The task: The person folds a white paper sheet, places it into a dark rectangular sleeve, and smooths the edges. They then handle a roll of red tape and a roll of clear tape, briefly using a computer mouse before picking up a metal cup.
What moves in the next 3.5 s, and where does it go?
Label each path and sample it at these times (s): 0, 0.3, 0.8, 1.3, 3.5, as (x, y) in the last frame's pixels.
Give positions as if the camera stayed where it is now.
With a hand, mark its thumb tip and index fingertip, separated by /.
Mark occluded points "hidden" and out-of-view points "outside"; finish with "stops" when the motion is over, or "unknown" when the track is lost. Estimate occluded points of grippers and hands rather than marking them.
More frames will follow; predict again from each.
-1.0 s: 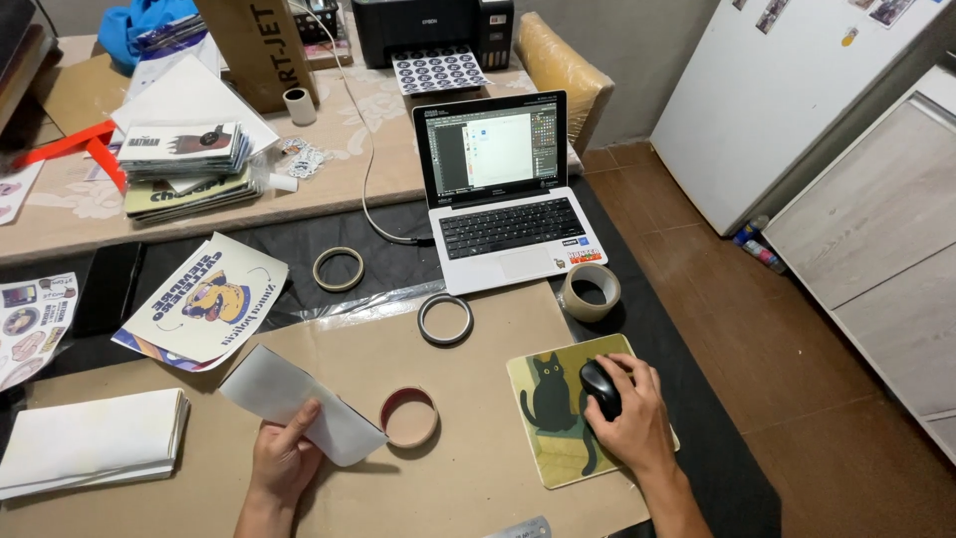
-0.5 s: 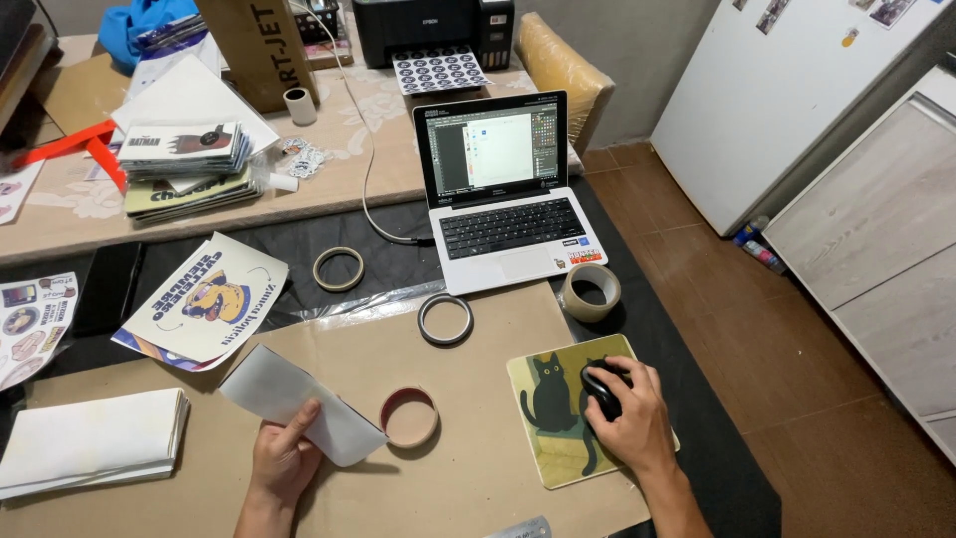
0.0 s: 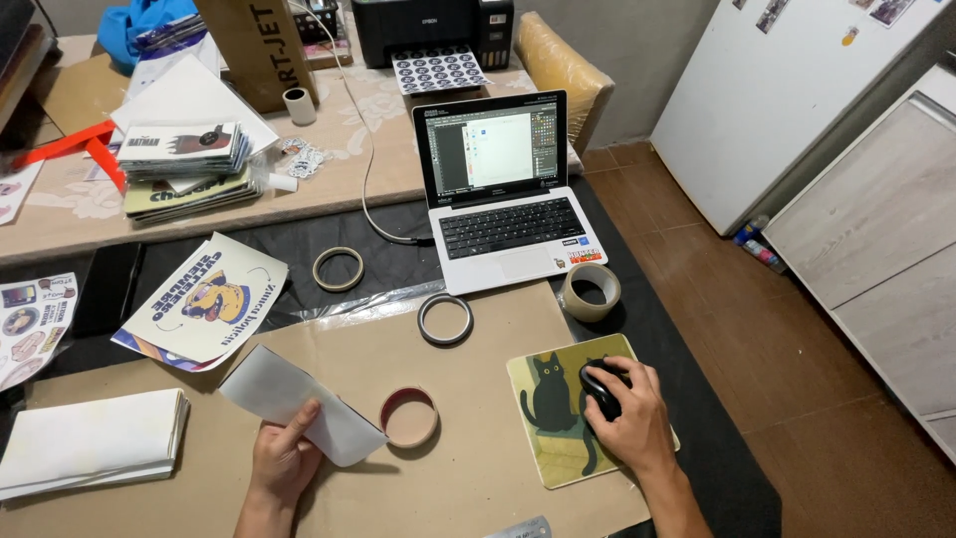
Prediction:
left hand: (312, 403)/(317, 389) (313, 403)/(318, 388) (312, 402)/(321, 396) (339, 411)/(339, 399) outside
right hand: (592, 399)/(588, 370) (592, 399)/(588, 370) (593, 399)/(589, 370) (531, 425)/(537, 388) unknown

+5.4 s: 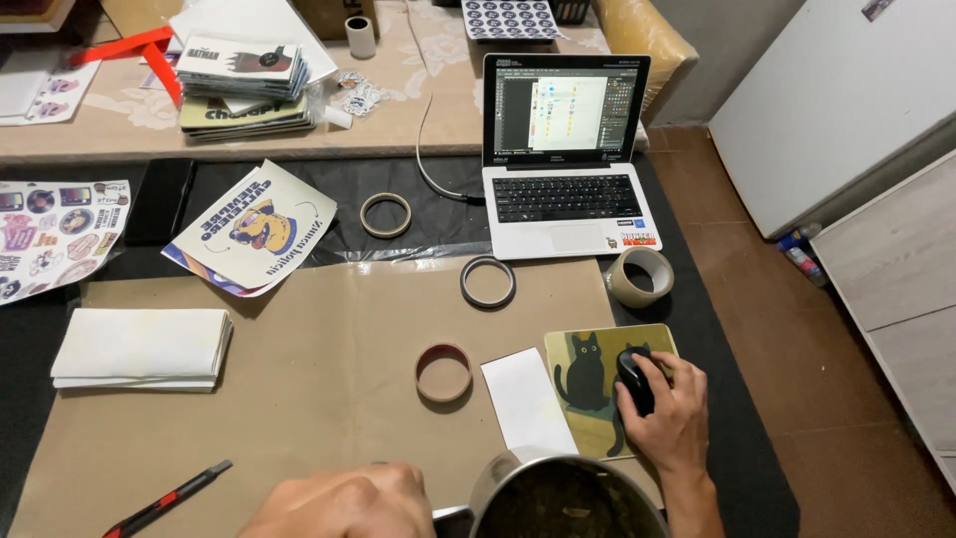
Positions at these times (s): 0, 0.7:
metal mate cup with handle: (565, 505) (524, 459)
left hand: (395, 535)/outside (370, 494)/(380, 511)

